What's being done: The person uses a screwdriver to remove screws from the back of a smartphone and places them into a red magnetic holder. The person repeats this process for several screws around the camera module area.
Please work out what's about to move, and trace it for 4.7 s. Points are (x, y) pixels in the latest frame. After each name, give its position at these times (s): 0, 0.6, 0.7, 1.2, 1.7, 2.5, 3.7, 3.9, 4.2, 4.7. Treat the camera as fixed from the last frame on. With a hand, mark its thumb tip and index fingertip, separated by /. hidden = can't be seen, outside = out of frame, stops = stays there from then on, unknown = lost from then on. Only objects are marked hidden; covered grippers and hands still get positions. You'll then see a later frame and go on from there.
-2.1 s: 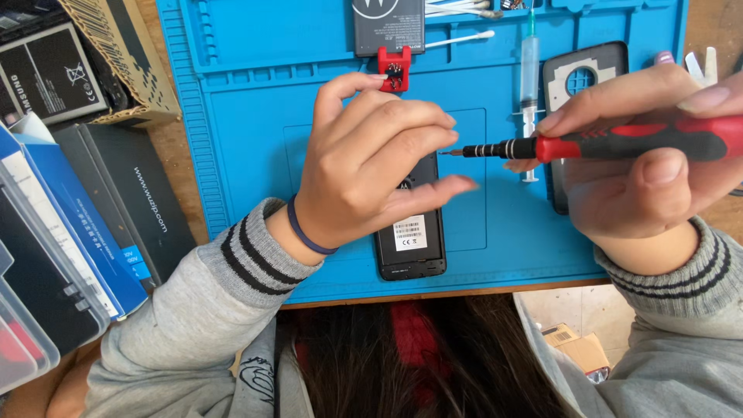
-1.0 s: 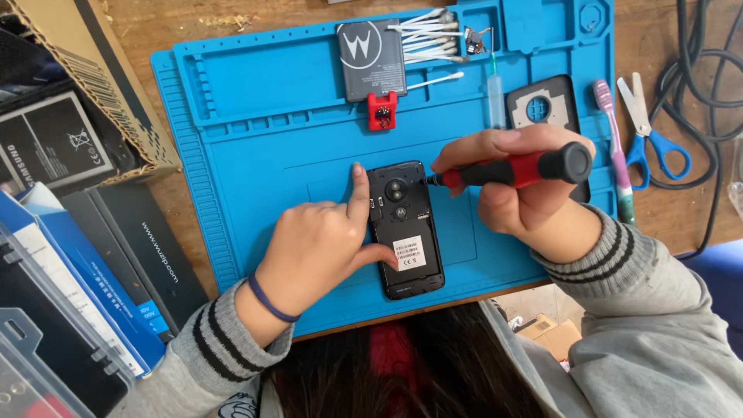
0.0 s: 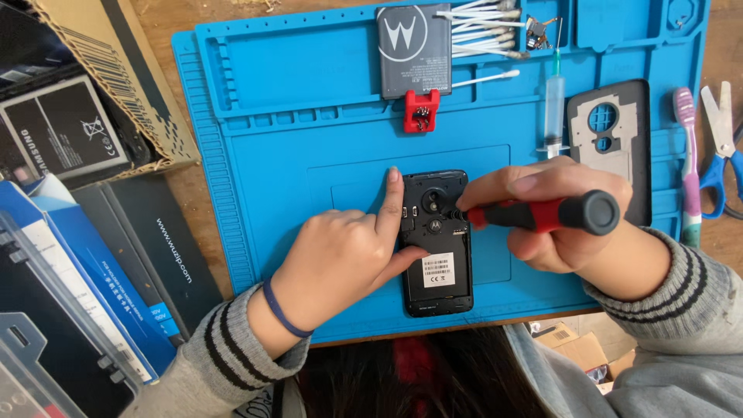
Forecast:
left hand: (420, 253)/(399, 174) (508, 281)/(566, 253) (557, 297)/(574, 259) (559, 285)/(572, 263) (581, 295)/(584, 287) (570, 299)/(562, 257) (547, 299)/(566, 260) (540, 281)/(556, 258) (528, 294)/(564, 267) (548, 297)/(568, 278)
right hand: (529, 244)/(521, 188) (494, 253)/(497, 204) (508, 268)/(494, 200) (505, 257)/(513, 208) (523, 288)/(506, 198) (518, 271)/(502, 232) (519, 302)/(535, 243) (508, 253)/(488, 247) (517, 309)/(489, 245) (503, 258)/(480, 221)

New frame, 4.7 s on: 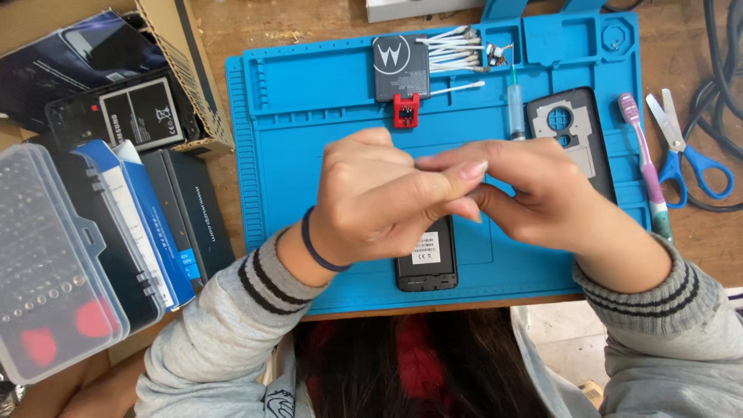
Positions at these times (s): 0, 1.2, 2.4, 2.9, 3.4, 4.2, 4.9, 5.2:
red and black screwdriver: hidden hidden (487, 69) (483, 79) (477, 93) (473, 93) (478, 90) (478, 86)
red magnetic screw holder: (406, 111) (406, 111) (416, 108) (443, 132) stops
left hand: (473, 200)/(477, 172) (472, 192)/(473, 161) (410, 124)/(397, 94) (435, 145)/(423, 112) (432, 135)/(428, 127) (422, 130)/(428, 127) (422, 125)/(430, 113) (421, 120)/(433, 117)
right hand: (452, 194)/(432, 163) (447, 199)/(448, 180) (465, 116)/(448, 76) (450, 142)/(442, 104) (447, 148)/(440, 104) (452, 144)/(440, 111) (450, 144)/(441, 107) (446, 155)/(444, 107)

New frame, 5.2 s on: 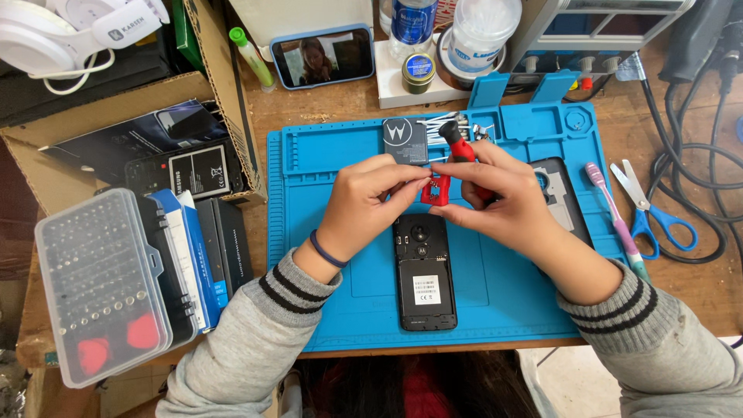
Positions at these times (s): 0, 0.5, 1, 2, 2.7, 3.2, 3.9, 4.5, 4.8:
red and black screwdriver: (464, 154) (463, 151) (451, 145) (516, 202) (512, 199) (510, 202) (503, 200) (500, 194) (506, 184)
red magnetic screw holder: (437, 190) (434, 176) stops
tiny screw: hidden hidden hidden hidden (416, 191) (415, 191) (417, 193) (411, 187) (408, 168)
left hand: (420, 178)/(429, 176) (394, 158)/(402, 158) (396, 159)/(401, 162) (405, 181)/(423, 186) (412, 189)/(429, 194) (409, 190)/(426, 192) (412, 191)/(428, 196) (410, 198)/(422, 191) (436, 222)/(446, 203)
right hand: (442, 207)/(439, 170) (439, 194)/(437, 158) (429, 202)/(433, 156) (511, 209)/(527, 185) (514, 209)/(534, 190) (514, 209)/(533, 192) (501, 213)/(522, 189) (496, 209)/(522, 187) (511, 195)/(534, 180)

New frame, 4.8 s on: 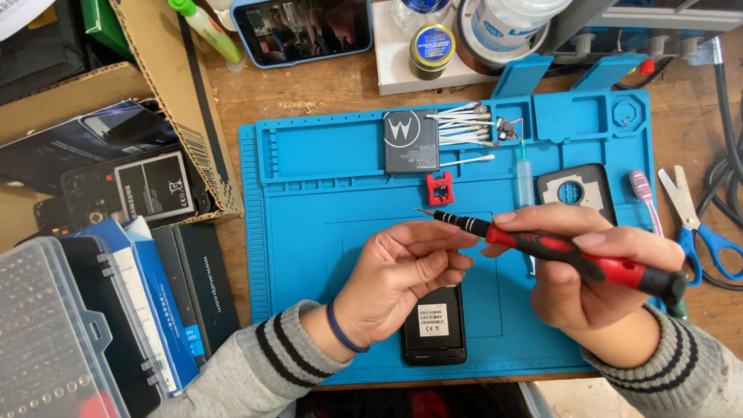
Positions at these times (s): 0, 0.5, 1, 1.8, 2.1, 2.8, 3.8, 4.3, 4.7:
red and black screwdriver: (553, 248) (546, 243) (531, 231) (526, 241) (529, 236) (515, 176) (538, 183) (540, 183) (545, 187)
tiny screw: (416, 209) (464, 249) (461, 246) (465, 250) (464, 250) (458, 249) (464, 251) (462, 251) (460, 246)
left hand: (448, 261)/(460, 233) (364, 199)/(408, 207) (387, 208)/(410, 204) (403, 216)/(412, 207) (404, 214)/(413, 207) (408, 216)/(414, 209) (467, 267)/(461, 254) (460, 258)/(460, 253) (459, 252)/(457, 254)
right hand: (560, 268)/(595, 250) (521, 237)/(554, 210) (506, 225)/(533, 205) (496, 235)/(526, 225) (500, 229)/(527, 212) (515, 153)/(519, 143) (560, 150)/(555, 141) (559, 153)/(555, 144) (564, 161)/(563, 151)

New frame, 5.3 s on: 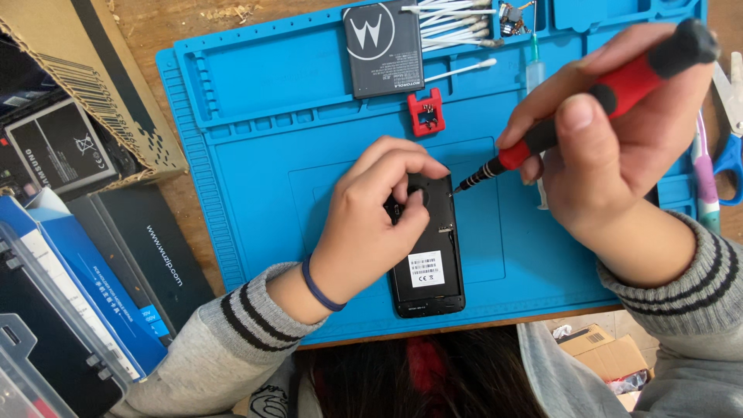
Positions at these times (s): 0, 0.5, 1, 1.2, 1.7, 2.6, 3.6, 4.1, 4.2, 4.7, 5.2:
red and black screwdriver: (569, 118) (551, 157) (554, 147) (554, 148) (551, 149) (540, 189) (545, 182) (545, 183) (542, 183) (532, 188) (508, 210)
left hand: (411, 194)/(442, 178) (413, 186)/(428, 178) (412, 186)/(427, 181) (411, 186)/(429, 181) (411, 185)/(429, 182) (413, 184)/(428, 187) (411, 185)/(428, 190) (411, 186)/(428, 192) (411, 186)/(428, 192) (411, 187)/(427, 193) (433, 183)/(437, 153)
right hand: (583, 105)/(595, 70) (530, 158)/(559, 123) (536, 143)/(557, 116) (534, 143)/(555, 112) (529, 145)/(550, 115) (514, 189)/(530, 161) (516, 178)/(534, 150) (512, 181)/(531, 153) (508, 183)/(530, 155) (497, 188)/(520, 161) (459, 201)/(478, 182)

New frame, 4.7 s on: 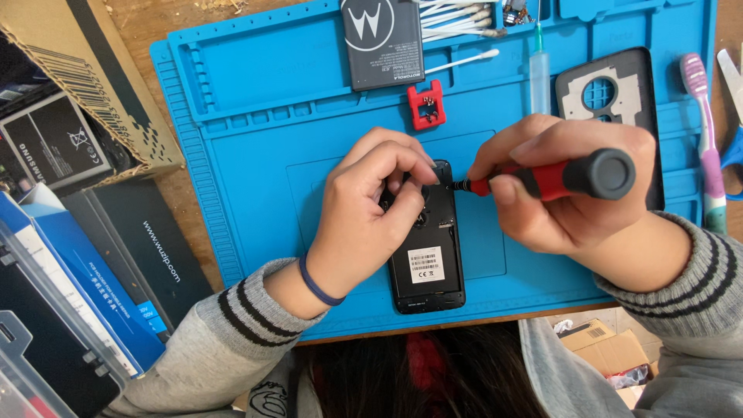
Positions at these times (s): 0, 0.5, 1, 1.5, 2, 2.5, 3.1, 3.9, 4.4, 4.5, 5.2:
red and black screwdriver: (536, 181) (511, 204) hidden hidden hidden hidden hidden hidden hidden hidden hidden
left hand: (412, 180)/(428, 186) (434, 176)/(438, 144) (568, 283)/(572, 252) (612, 261)/(574, 267) (622, 250)/(585, 257) (631, 253)/(588, 267) (673, 266)/(596, 282) (642, 279)/(563, 274) (600, 248)/(541, 240) (619, 259)/(551, 243) (565, 264)/(529, 260)
right hand: (500, 181)/(525, 153) (460, 194)/(480, 175) (483, 231)/(488, 165) (510, 216)/(527, 204) (496, 221)/(525, 174) (514, 175)/(532, 179) (542, 160)/(616, 195) (557, 165)/(620, 192) (513, 161)/(528, 164) (508, 162)/(538, 134) (514, 183)/(527, 206)

